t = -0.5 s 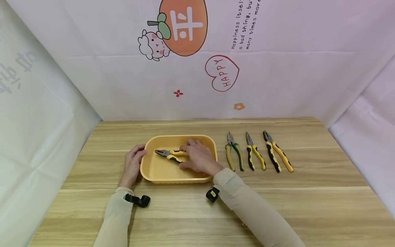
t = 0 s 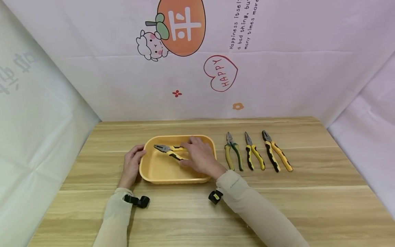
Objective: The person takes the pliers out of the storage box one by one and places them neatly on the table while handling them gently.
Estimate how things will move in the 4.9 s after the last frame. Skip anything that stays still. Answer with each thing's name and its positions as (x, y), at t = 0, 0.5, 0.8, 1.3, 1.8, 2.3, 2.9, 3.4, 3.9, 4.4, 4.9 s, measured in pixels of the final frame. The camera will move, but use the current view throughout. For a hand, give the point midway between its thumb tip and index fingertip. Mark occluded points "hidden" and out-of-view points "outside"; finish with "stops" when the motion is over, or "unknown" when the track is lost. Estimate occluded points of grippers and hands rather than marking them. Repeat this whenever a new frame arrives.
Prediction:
yellow and black pliers: (172, 152) (172, 149) (174, 147) (184, 145) (196, 140) (208, 138) (236, 135) (261, 136) (284, 140) (295, 143) (296, 145)
right hand: (183, 154) (183, 154) (186, 154) (196, 152) (207, 147) (219, 143) (244, 142) (270, 143) (291, 148) (301, 150) (304, 150)

